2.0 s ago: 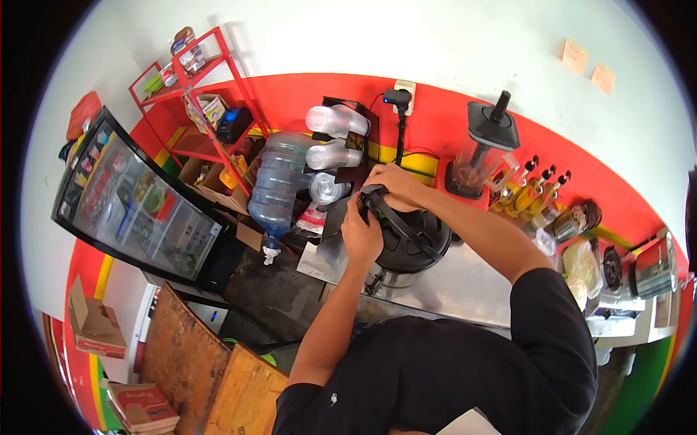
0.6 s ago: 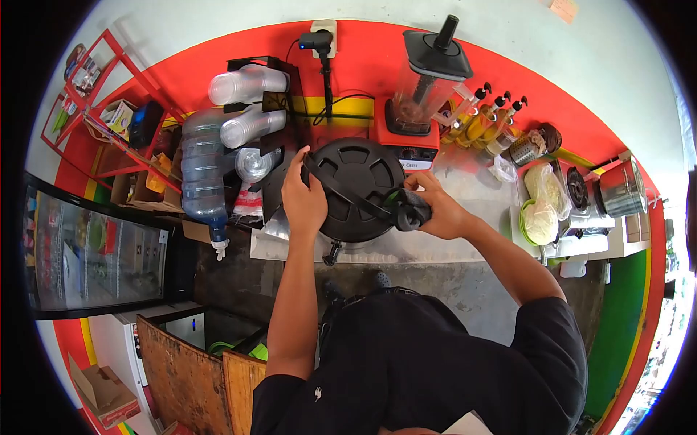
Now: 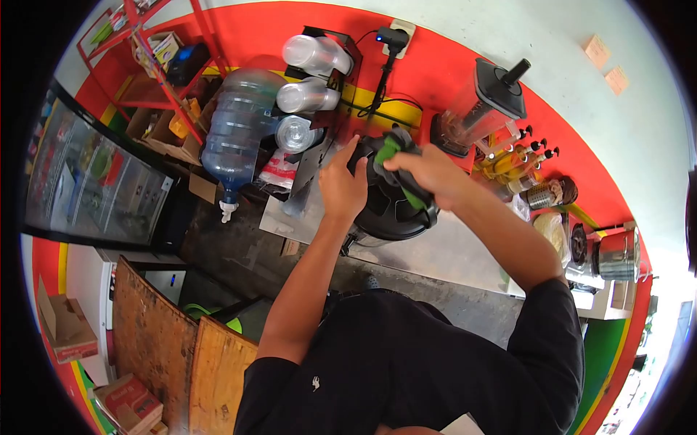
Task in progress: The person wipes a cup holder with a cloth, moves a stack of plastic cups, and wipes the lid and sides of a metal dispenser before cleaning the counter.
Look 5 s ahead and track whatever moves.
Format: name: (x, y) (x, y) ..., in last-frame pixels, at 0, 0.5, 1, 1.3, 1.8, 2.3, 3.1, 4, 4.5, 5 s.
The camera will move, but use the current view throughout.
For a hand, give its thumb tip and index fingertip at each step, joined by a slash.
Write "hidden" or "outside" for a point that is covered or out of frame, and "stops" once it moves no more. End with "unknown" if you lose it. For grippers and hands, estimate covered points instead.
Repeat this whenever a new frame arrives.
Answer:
metal drink dispenser with black lid: (390, 201) (393, 198) (391, 199) (391, 193) (396, 195) (394, 189) (397, 188) (387, 189) (386, 189) (391, 192)
green and grey cloth: (396, 169) (366, 146) (398, 177) (432, 182) (372, 135) (364, 138) (358, 141) (446, 192) (458, 224) (414, 164)
left hand: (362, 159)/(355, 139) (361, 161)/(331, 127) (361, 160)/(355, 135) (361, 161)/(359, 141) (360, 161)/(358, 138) (353, 164)/(353, 143) (369, 154)/(358, 140) (361, 156)/(349, 142) (361, 156)/(348, 144) (364, 165)/(352, 149)
right hand: (387, 165)/(385, 166) (349, 138)/(353, 139) (393, 182)/(390, 170) (438, 191)/(448, 153) (371, 141)/(370, 117) (369, 136)/(357, 135) (364, 139)/(353, 140) (446, 203)/(446, 180) (457, 232)/(455, 218) (418, 162)/(411, 145)

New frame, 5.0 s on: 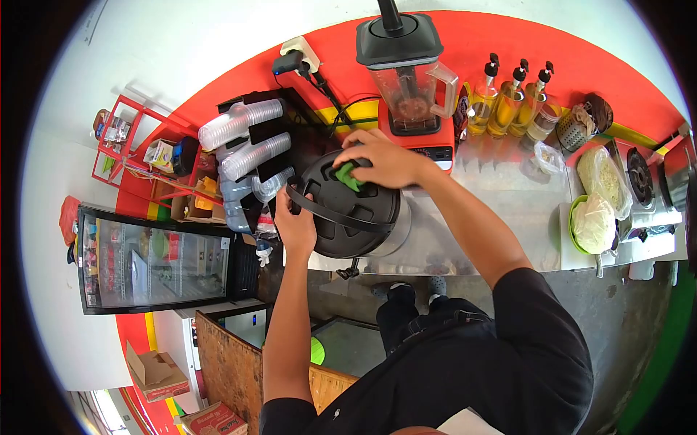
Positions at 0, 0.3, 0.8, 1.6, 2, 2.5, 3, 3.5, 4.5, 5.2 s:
green and grey cloth: (350, 175) (341, 142) (375, 188) (353, 207) (390, 169) (430, 212) (404, 230) (404, 215) (403, 216) (401, 209)
left hand: (308, 196)/(294, 185) (309, 196)/(286, 187) (303, 200)/(296, 173) (307, 195)/(288, 173) (302, 196)/(282, 189) (314, 192)/(307, 175) (329, 185)/(319, 162) (329, 183)/(319, 162) (345, 194)/(330, 166) (352, 190)/(328, 167)
right hand: (353, 171)/(339, 158) (348, 145)/(340, 133) (388, 172)/(380, 144) (338, 193)/(321, 174) (400, 158)/(387, 155) (425, 198)/(423, 189) (396, 226)/(407, 196) (388, 212)/(399, 184) (385, 232)/(406, 200) (428, 216)/(401, 200)

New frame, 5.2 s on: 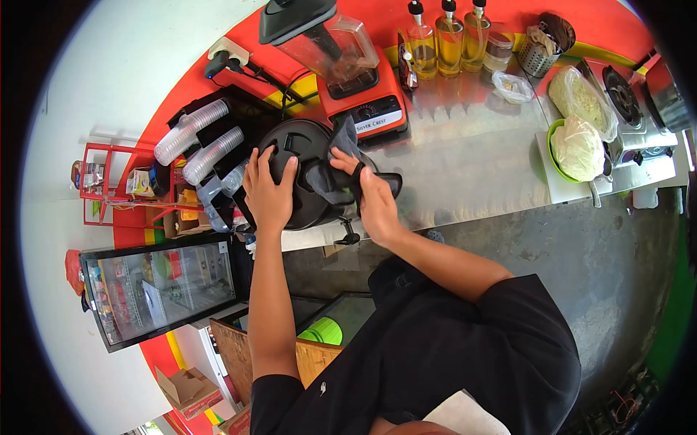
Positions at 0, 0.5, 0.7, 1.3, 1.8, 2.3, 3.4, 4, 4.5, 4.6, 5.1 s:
metal drink dispenser with black lid: (305, 176) (305, 172) (304, 171) (303, 167) (303, 169) (303, 168) (302, 166) (301, 172) (294, 166) (293, 166) (292, 174)
green and grey cloth: (335, 169) (354, 170) (361, 162) (324, 190) (362, 201) (354, 178) (353, 184) (372, 196) (340, 206) (350, 200) (371, 175)
right hand: (363, 169)/(336, 160) (336, 217)/(355, 139) (348, 199)/(360, 145) (322, 224)/(308, 194) (362, 231)/(355, 206) (359, 177)/(340, 177) (360, 199)/(365, 190) (369, 194)/(369, 172) (342, 197)/(336, 163) (350, 195)/(345, 169) (380, 166)/(375, 150)

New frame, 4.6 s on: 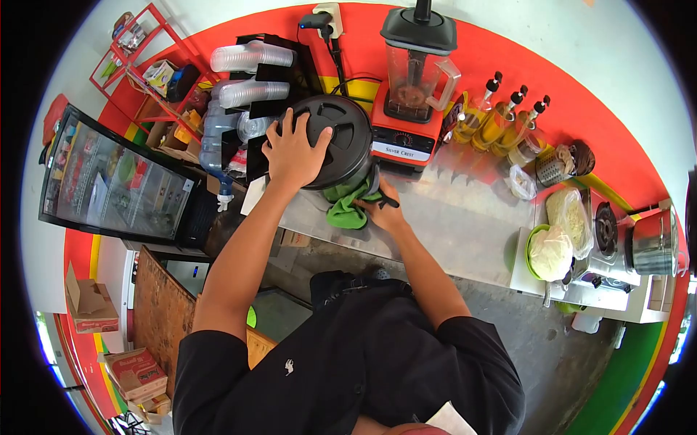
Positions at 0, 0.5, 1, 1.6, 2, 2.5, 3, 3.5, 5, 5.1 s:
metal drink dispenser with black lid: (332, 146) (328, 152) (294, 146) (284, 147) (299, 153) (296, 158) (301, 156) (305, 158) (294, 148) (293, 150)
green and grey cloth: (354, 203) (379, 193) (392, 181) (278, 178) (305, 209) (316, 213) (306, 189) (329, 209) (276, 182) (281, 176)
left hand: (329, 133)/(304, 113) (327, 135)/(302, 117) (327, 175)/(316, 156) (270, 176)/(263, 174) (313, 205)/(313, 200) (348, 236)/(317, 207) (335, 217)/(331, 204) (339, 220)/(352, 208) (283, 174)/(277, 159) (279, 163)/(286, 152)
right hand: (357, 199)/(365, 175) (390, 189)/(394, 174) (391, 184)/(397, 167) (317, 143)/(319, 123) (322, 139)/(334, 123) (315, 138)/(335, 120) (314, 138)/(336, 121) (310, 143)/(334, 121) (297, 141)/(322, 111) (294, 144)/(319, 113)

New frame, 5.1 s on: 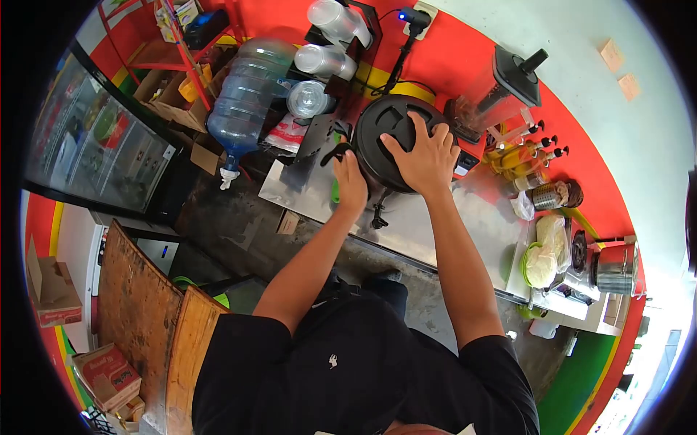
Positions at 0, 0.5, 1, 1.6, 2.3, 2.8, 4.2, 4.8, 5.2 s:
metal drink dispenser with black lid: (396, 147) (398, 147) (421, 178) (448, 212) (448, 209) (448, 208) (428, 179) stops
green and grey cloth: (340, 165) (360, 181) (373, 161) (469, 147) (482, 164) (441, 143) (380, 216) (391, 221) (385, 241)
left hand: (347, 152)/(345, 140) (373, 179)/(357, 162) (365, 145)/(381, 137) (471, 135)/(480, 166) (476, 173)/(474, 167) (448, 151)/(459, 163) (377, 222)/(372, 208) (396, 226)/(386, 209) (397, 235)/(390, 232)
right hand: (387, 139)/(416, 115) (388, 144)/(420, 117) (423, 188)/(439, 148) (457, 228)/(469, 189) (458, 225)/(471, 183) (458, 221)/(472, 183) (431, 171)/(462, 156) (433, 171)/(457, 161) (433, 171)/(459, 161)

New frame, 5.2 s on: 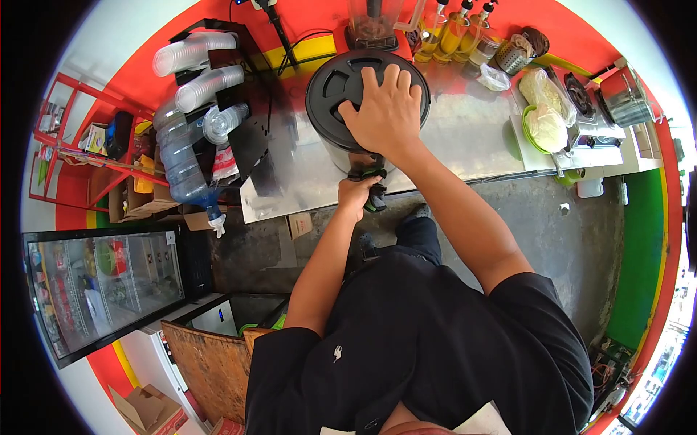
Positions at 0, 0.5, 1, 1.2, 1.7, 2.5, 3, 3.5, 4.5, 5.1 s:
metal drink dispenser with black lid: (365, 111) (366, 109) (402, 105) (409, 104) stops
green and grey cloth: (372, 190) (379, 191) (347, 162) (339, 153) (312, 155) (322, 155) (305, 145) (305, 140) (300, 85) (307, 91)
left hand: (379, 179)/(373, 180) (377, 174)/(381, 180) (336, 151)/(342, 153) (317, 142)/(333, 142) (270, 137)/(295, 136) (295, 162)/(290, 156) (283, 163)/(285, 157) (270, 203)/(266, 200) (274, 208)/(269, 206) (272, 202)/(266, 198)
right hand: (350, 103)/(370, 77) (352, 103)/(372, 76) (397, 97)/(415, 69) (402, 104)/(416, 74) (343, 147)/(330, 122) (322, 143)/(319, 122) (315, 117)/(310, 100) (300, 160)/(314, 128) (287, 84)/(305, 63) (296, 97)/(315, 75)

